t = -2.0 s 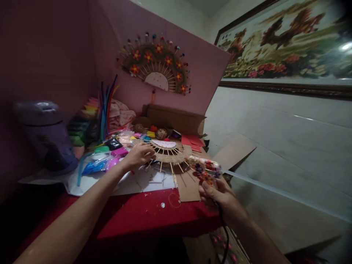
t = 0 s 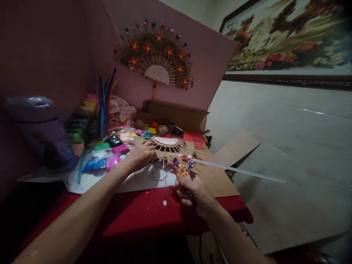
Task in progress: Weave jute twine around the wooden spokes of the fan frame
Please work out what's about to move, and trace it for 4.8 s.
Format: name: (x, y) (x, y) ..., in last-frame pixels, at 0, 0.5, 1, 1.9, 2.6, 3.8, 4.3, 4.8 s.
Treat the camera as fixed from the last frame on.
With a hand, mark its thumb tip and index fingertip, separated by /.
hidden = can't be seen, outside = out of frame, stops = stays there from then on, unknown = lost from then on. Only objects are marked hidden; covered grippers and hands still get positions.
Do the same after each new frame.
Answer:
floral-patterned hot glue gun: (181, 165) (178, 162) (174, 162) stops
right hand: (179, 173)/(175, 172) (177, 167)/(173, 172) (176, 162)/(171, 174) stops

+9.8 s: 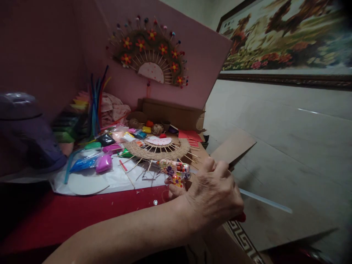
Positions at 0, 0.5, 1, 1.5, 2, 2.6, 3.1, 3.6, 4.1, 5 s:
floral-patterned hot glue gun: hidden hidden (185, 173) (171, 165) (167, 163) (163, 160) stops
wooden-spoke fan frame with jute weave: (161, 149) (161, 149) (161, 149) (161, 149) (153, 150) stops
left hand: (259, 205)/(261, 195) (184, 179)/(213, 168) (191, 143)/(192, 143) (146, 150)/(147, 151) (149, 158)/(149, 160) stops

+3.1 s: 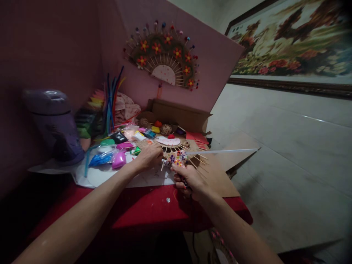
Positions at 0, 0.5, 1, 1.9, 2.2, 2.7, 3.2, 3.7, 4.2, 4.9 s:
floral-patterned hot glue gun: (178, 158) (178, 159) (178, 159) (179, 160) (178, 159) (179, 159) (180, 159) (192, 159) (199, 161) (205, 163)
right hand: (172, 164)/(175, 170) (172, 164)/(174, 171) (172, 164)/(175, 171) (174, 164)/(175, 173) (172, 165)/(175, 173) (173, 165)/(176, 173) (174, 164)/(175, 172) (193, 162)/(186, 167) unknown

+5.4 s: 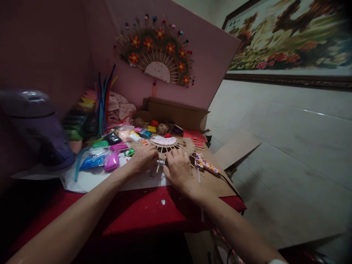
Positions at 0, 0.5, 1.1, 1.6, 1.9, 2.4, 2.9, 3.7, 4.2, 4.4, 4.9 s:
left hand: (157, 156)/(157, 160) (157, 157)/(157, 161) (156, 160)/(157, 164) (155, 161)/(158, 163) (153, 160)/(157, 163) (152, 155)/(155, 158) (142, 147)/(148, 147) (139, 147)/(145, 147) (147, 149)/(151, 149) (145, 147)/(150, 147) (161, 158)/(162, 158)
right hand: (165, 165)/(166, 158) (166, 160)/(166, 158) (166, 160)/(163, 160) (166, 163)/(162, 161) (166, 163)/(162, 163) (174, 157)/(167, 155) (178, 162)/(169, 161) (176, 162)/(167, 161) (177, 163)/(168, 163) (176, 163)/(168, 163) (173, 162)/(171, 161)

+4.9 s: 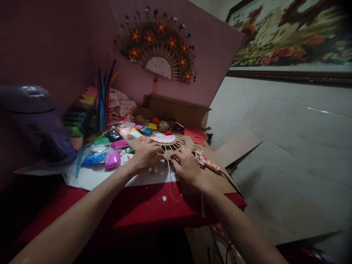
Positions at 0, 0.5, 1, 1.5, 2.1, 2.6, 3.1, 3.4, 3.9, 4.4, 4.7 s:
floral-patterned hot glue gun: (203, 161) (203, 161) (203, 161) (203, 161) (203, 161) (203, 161) (202, 159) (203, 160) (227, 164) (185, 160) (183, 160)
right hand: (174, 159)/(172, 158) (171, 158)/(170, 158) (169, 158)/(170, 158) (171, 157)/(171, 158) (170, 157)/(170, 157) (173, 161)/(169, 160) (205, 159)/(200, 154) (207, 165)/(204, 156) (217, 172)/(216, 174) (181, 166)/(187, 180) (176, 165)/(186, 178)

